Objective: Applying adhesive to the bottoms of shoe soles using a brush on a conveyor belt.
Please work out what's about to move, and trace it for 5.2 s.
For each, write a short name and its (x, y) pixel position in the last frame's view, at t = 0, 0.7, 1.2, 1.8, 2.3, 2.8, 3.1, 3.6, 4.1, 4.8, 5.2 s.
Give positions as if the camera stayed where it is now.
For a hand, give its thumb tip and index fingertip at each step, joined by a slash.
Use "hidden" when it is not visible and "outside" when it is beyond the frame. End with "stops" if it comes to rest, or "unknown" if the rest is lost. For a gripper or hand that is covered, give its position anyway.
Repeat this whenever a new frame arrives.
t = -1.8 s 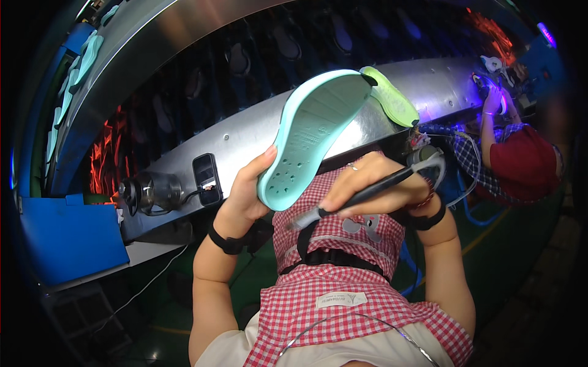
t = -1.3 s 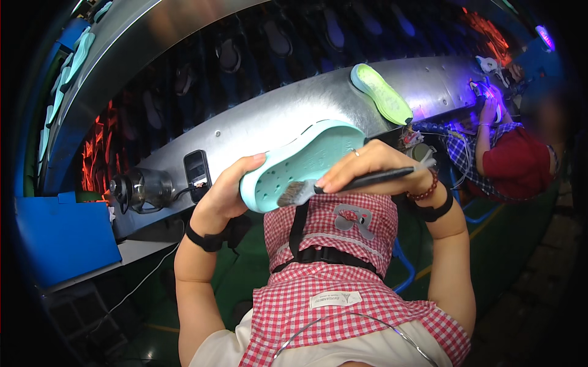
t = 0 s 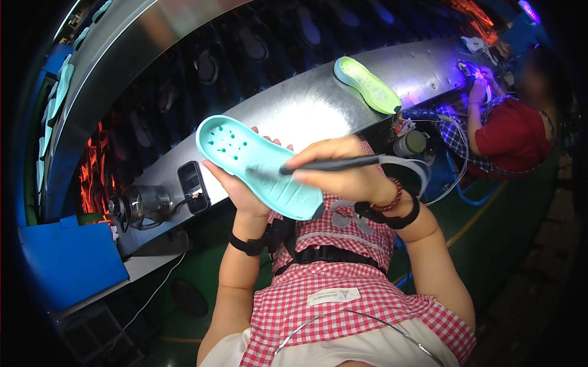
black-handled glue brush: (317, 166) (324, 195) (306, 182) (312, 174) (332, 196) (340, 183) (348, 169) (331, 113) (351, 143) (369, 114) (376, 121)
turquoise shoe sole: (259, 168) (218, 161) (229, 131) (232, 115) (296, 160) (288, 174) (278, 165) (282, 151) (110, 82) (72, 69) (72, 69)
left hand: (203, 163)/(255, 130) (152, 187)/(196, 124) (195, 166)/(227, 127) (189, 151)/(229, 117) (253, 153)/(277, 150) (259, 168)/(276, 165) (246, 163)/(263, 155) (255, 156)/(278, 144) (69, 124)/(95, 81) outside outside
right hand: (302, 182)/(292, 168) (319, 213)/(307, 200) (302, 189)/(293, 180) (302, 193)/(289, 180) (324, 210)/(310, 205) (340, 194)/(325, 192) (342, 187)/(329, 179) (322, 119)/(319, 112) (360, 141)/(350, 134) (374, 112)/(367, 109) (381, 120)/(376, 115)

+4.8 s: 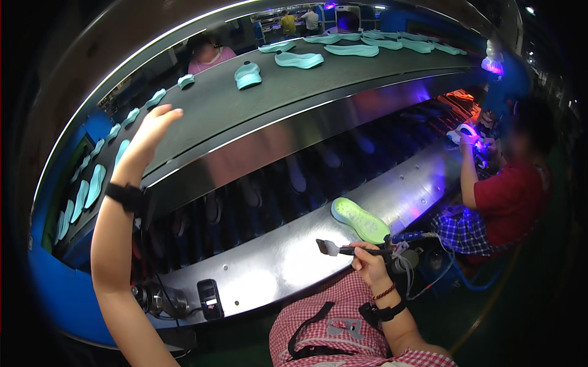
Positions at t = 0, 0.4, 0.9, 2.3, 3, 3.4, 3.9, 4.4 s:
black-handled glue brush: (354, 250) (364, 252) (362, 250) (288, 272) (295, 302) (303, 297) (306, 305) (308, 302)
turquoise shoe sole: (247, 75) (256, 71) (246, 91) (279, 299) (271, 295) (245, 287) (233, 285) (272, 266)
left hand: (179, 112)/(169, 106) (250, 91)/(235, 60) (224, 115)/(211, 110) (248, 292)/(278, 279) (236, 288)/(265, 274) (211, 290)/(240, 266) (194, 290)/(230, 262) (242, 284)/(269, 274)
right hand: (357, 248)/(352, 246) (368, 251)/(363, 248) (366, 250)/(361, 246) (282, 276)/(279, 269) (286, 314)/(280, 305) (298, 308)/(290, 299) (307, 315)/(298, 307) (301, 311)/(293, 302)

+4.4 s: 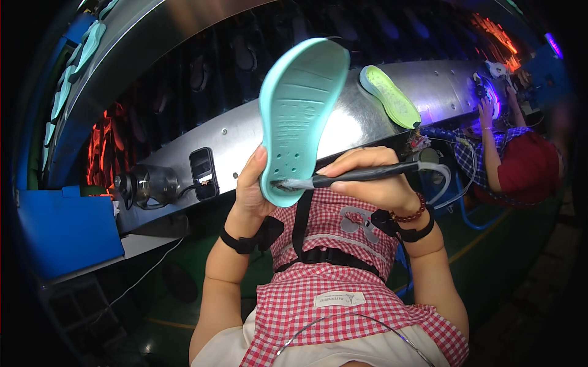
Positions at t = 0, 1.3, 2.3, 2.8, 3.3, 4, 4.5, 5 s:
black-handled glue brush: (347, 176) (338, 157) (339, 201) (333, 167) (328, 183) (343, 200) (356, 200) (361, 179)
turquoise shoe sole: (300, 119) (276, 161) (240, 150) (245, 136) (256, 114) (286, 117) (310, 170) (293, 168)
left hand: (254, 144)/(290, 132) (233, 137)/(286, 125) (174, 158)/(229, 110) (183, 132)/(239, 94) (220, 140)/(258, 110) (242, 125)/(282, 117) (282, 156)/(301, 162) (265, 159)/(283, 161)
right hand: (336, 189)/(326, 173) (330, 165)/(324, 152) (332, 212)/(321, 203) (334, 179)/(323, 167) (318, 191)/(311, 180) (333, 214)/(322, 202) (357, 212)/(343, 206) (361, 191)/(346, 182)

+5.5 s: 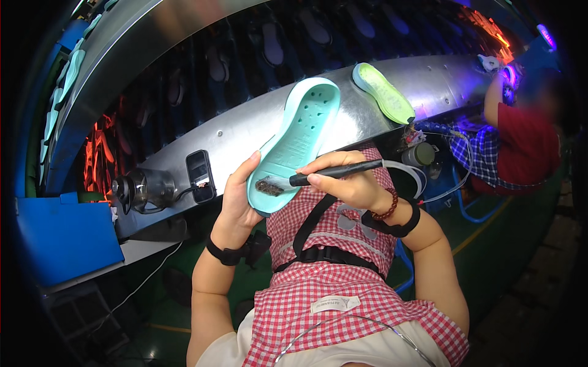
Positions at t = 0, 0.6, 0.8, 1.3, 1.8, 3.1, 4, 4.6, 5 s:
black-handled glue brush: (319, 175) (304, 145) (296, 165) (379, 142) (370, 138) (380, 134) (352, 132) (311, 135) (338, 163)
turquoise shoe sole: (294, 145) (277, 141) (266, 139) (111, 76) hidden (87, 43) stops
turquoise shoe sole: hidden hidden hidden hidden hidden outside (288, 157) (302, 161) (279, 160)
left hand: (256, 150)/(282, 142) (253, 148)/(275, 140) (244, 148)/(267, 137) (86, 110)/(118, 71) (69, 57)/(92, 42) outside (259, 141)/(297, 143) (258, 149)/(294, 134) (237, 145)/(284, 133)
right hand: (311, 180)/(302, 171) (301, 140)/(298, 126) (292, 166)/(286, 154) (408, 125)/(386, 133) (399, 126)/(377, 130) (386, 140)/(382, 131) (358, 134)/(350, 121) (300, 141)/(296, 130) (329, 173)/(321, 162)

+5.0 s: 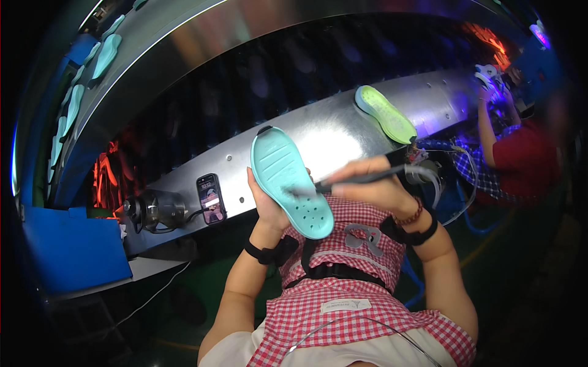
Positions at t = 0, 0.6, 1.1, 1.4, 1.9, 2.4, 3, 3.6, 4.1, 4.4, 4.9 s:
black-handled glue brush: (345, 183) (345, 204) (340, 204) (332, 182) (355, 219) (361, 204) (352, 192) (349, 199) (346, 221) (346, 216) (336, 209)
turquoise shoe sole: (289, 182) (277, 174) (253, 166) (262, 131) (318, 157) (318, 182) (275, 176) (279, 182) (253, 173) (248, 169) (276, 140)
left hand: (249, 168)/(294, 156) (236, 167)/(281, 146) (199, 174)/(242, 133) (236, 169)/(277, 138) (273, 169)/(303, 160) (276, 179)/(303, 180) (235, 158)/(277, 140) (230, 171)/(281, 148) (197, 177)/(241, 135) (190, 178)/(240, 131) (236, 175)/(279, 144)
right hand: (336, 192)/(328, 182) (335, 219)/(323, 207) (337, 216)/(327, 204) (340, 188)/(330, 176) (352, 233)/(337, 224) (365, 215)/(352, 211) (347, 202)/(340, 185) (337, 211)/(328, 196) (340, 235)/(329, 224) (341, 224)/(330, 213) (335, 214)/(324, 204)

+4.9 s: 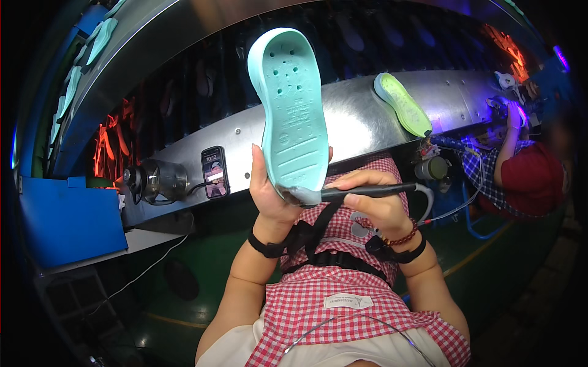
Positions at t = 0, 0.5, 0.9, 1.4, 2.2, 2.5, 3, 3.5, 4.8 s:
black-handled glue brush: (349, 193) (349, 187) (350, 187) (361, 191) (361, 177) (388, 120) (392, 147) (397, 137) (406, 142)
turquoise shoe sole: (291, 115) (284, 110) (279, 100) (333, 157) (315, 155) (320, 151) (141, 21) outside hidden
left hand: (246, 147)/(294, 118) (243, 142)/(285, 111) (234, 132)/(278, 104) (305, 142)/(325, 147) (288, 150)/(310, 149) (296, 152)/(321, 151) (105, 54)/(145, 18) (90, 2)/outside outside
right hand: (347, 198)/(337, 186) (342, 196)/(330, 184) (342, 199)/(331, 186) (361, 208)/(346, 201) (362, 187)/(349, 174) (379, 119)/(375, 109) (402, 149)/(392, 137) (404, 136)/(395, 129) (406, 147)/(406, 138)

